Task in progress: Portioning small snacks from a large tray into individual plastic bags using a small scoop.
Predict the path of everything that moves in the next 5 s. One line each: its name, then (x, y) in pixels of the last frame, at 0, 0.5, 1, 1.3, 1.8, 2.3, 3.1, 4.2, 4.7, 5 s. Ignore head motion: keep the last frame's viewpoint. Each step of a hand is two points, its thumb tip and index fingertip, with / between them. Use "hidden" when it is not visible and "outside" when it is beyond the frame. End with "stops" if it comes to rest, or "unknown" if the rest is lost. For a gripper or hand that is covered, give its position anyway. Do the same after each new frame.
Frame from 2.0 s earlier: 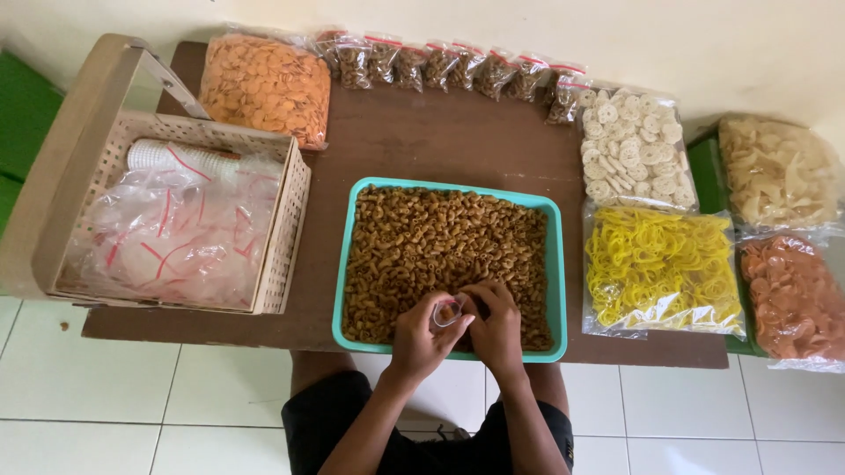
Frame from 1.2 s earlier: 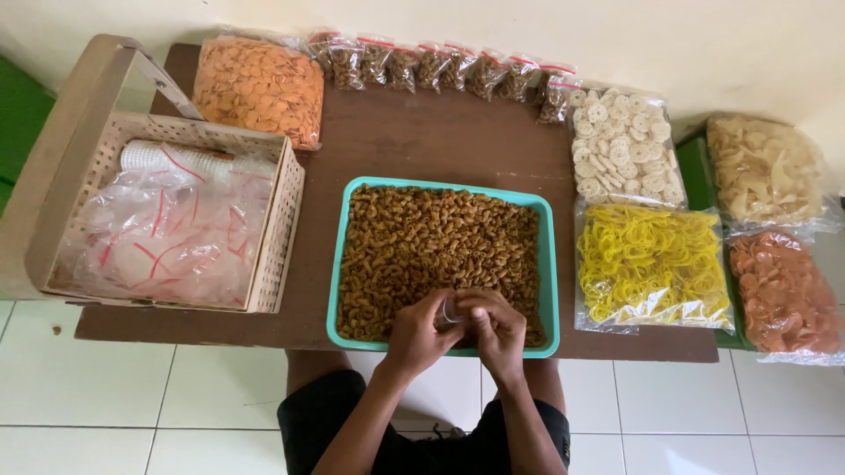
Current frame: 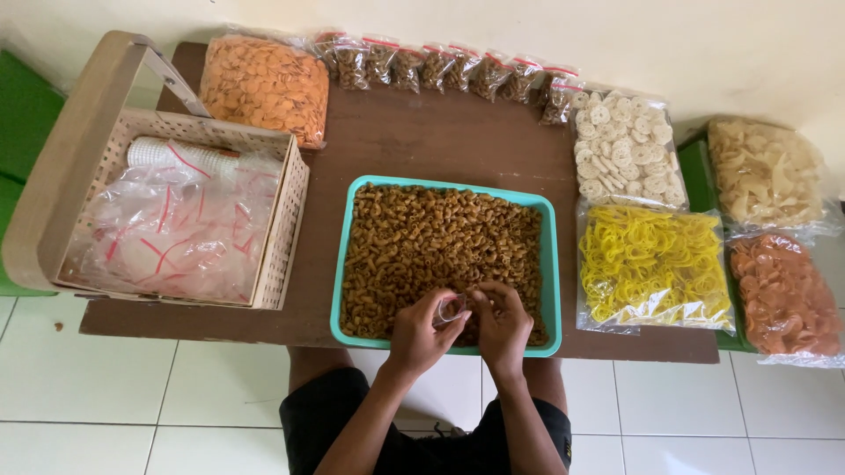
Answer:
left hand: (465, 311)/(457, 300) (466, 312)/(458, 301) (468, 308)/(446, 292) (464, 309)/(448, 294) (469, 310)/(455, 308) (464, 312)/(452, 308) (472, 321)/(454, 320) (466, 313)/(447, 308) stops
right hand: (476, 292)/(482, 283) (492, 290)/(474, 295) (452, 302)/(453, 289) (467, 289)/(463, 285) (473, 300)/(489, 306) (492, 301)/(491, 285) (484, 317)/(479, 301) (474, 288)/(467, 280) (493, 292)/(507, 291) (476, 306)/(476, 298)

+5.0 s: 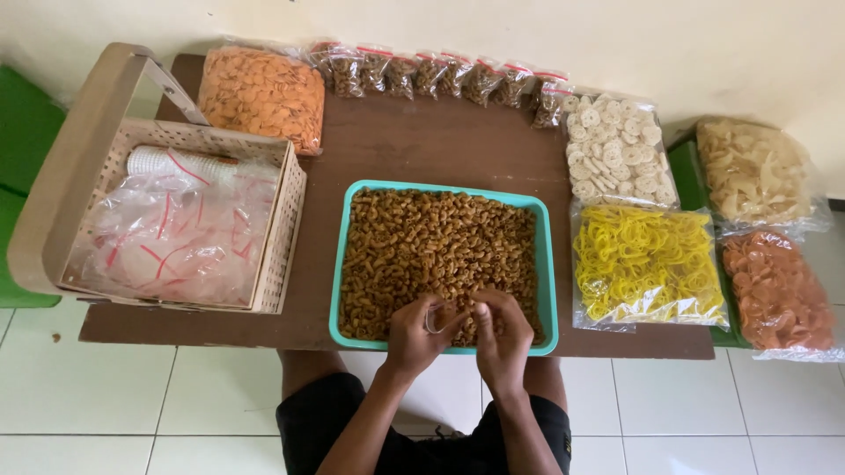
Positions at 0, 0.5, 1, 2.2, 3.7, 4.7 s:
small clear zip bag: (440, 319) (443, 317) (443, 316) (445, 317) (439, 296) (455, 297)
left hand: (466, 317)/(450, 308) (467, 314)/(449, 310) (470, 315)/(446, 309) (468, 315)/(447, 315) (469, 303)/(451, 295) (472, 304)/(462, 288)
right hand: (474, 305)/(474, 298) (451, 297)/(462, 275) (461, 293)/(462, 284) (454, 307)/(469, 290) (475, 278)/(481, 258) (474, 279)/(468, 271)

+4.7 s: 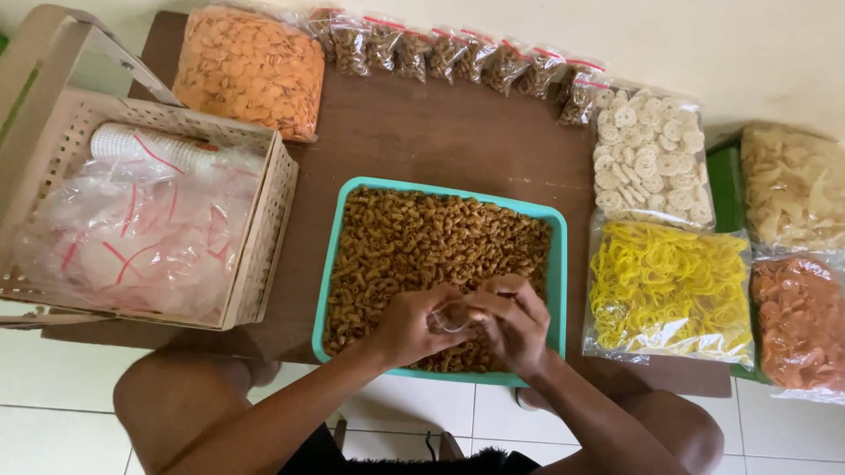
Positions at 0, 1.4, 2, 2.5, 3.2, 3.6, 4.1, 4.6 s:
small clear zip bag: (450, 318) (436, 312) (430, 320) (433, 329) (419, 312) (419, 305) (438, 324) (436, 324)
left hand: (469, 328)/(459, 307) (463, 330)/(456, 305) (460, 327)/(453, 318) (466, 338)/(458, 321) (454, 311)/(435, 314) (451, 312)/(431, 313) (462, 347)/(455, 332) (464, 347)/(455, 336)
right hand: (474, 305)/(467, 295) (487, 263)/(500, 241) (460, 289)/(455, 282) (449, 329)/(443, 319) (472, 271)/(482, 243) (450, 307)/(445, 290) (463, 298)/(450, 280) (475, 270)/(492, 243)

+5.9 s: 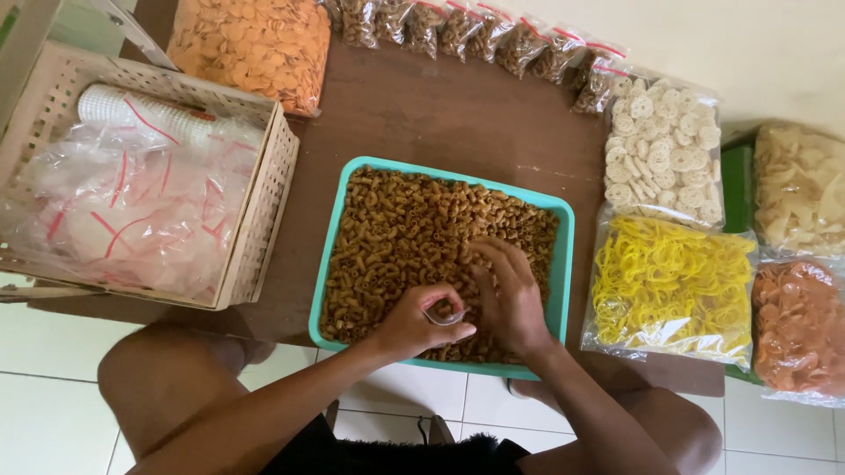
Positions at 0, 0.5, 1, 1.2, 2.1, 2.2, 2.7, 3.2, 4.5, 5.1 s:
right hand: (480, 262)/(472, 245) (459, 284)/(455, 278) (467, 285)/(470, 276) (468, 281)/(468, 274) (466, 276)/(479, 255) (458, 284)/(460, 269) (470, 278)/(465, 268) (474, 270)/(486, 242) (462, 302)/(451, 280) (456, 291)/(454, 277)

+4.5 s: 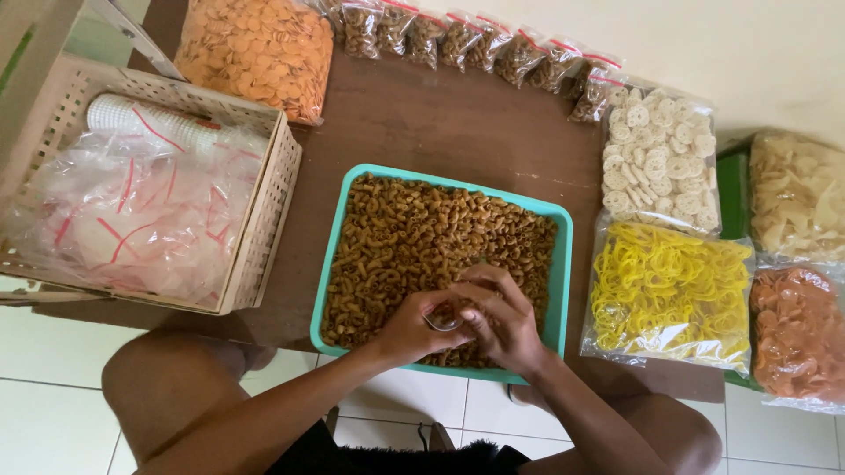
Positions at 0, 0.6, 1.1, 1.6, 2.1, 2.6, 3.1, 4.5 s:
right hand: (463, 306)/(451, 284) (456, 295)/(455, 281) (464, 290)/(468, 276) (474, 274)/(473, 269) (475, 275)/(467, 268) (455, 289)/(455, 282) (448, 324)/(440, 298) (460, 289)/(460, 278)

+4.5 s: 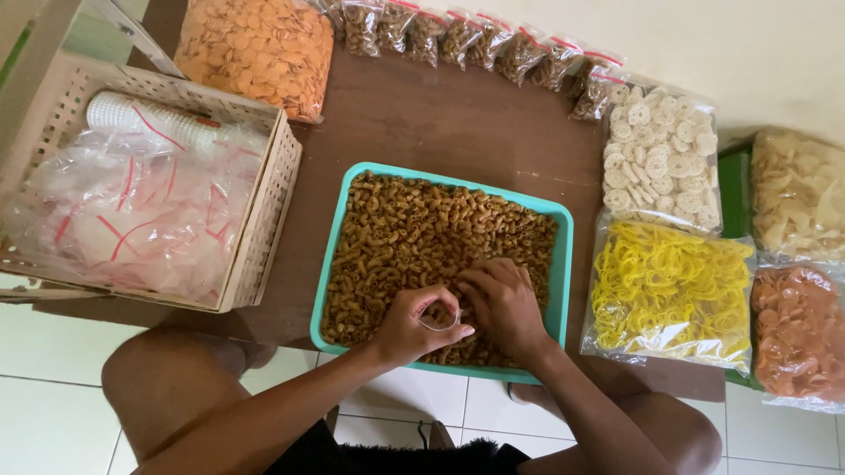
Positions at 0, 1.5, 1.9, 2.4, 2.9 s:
right hand: (460, 289)/(460, 278) (460, 285)/(462, 268) (460, 292)/(462, 284) (462, 287)/(471, 286) (459, 316)/(447, 296)

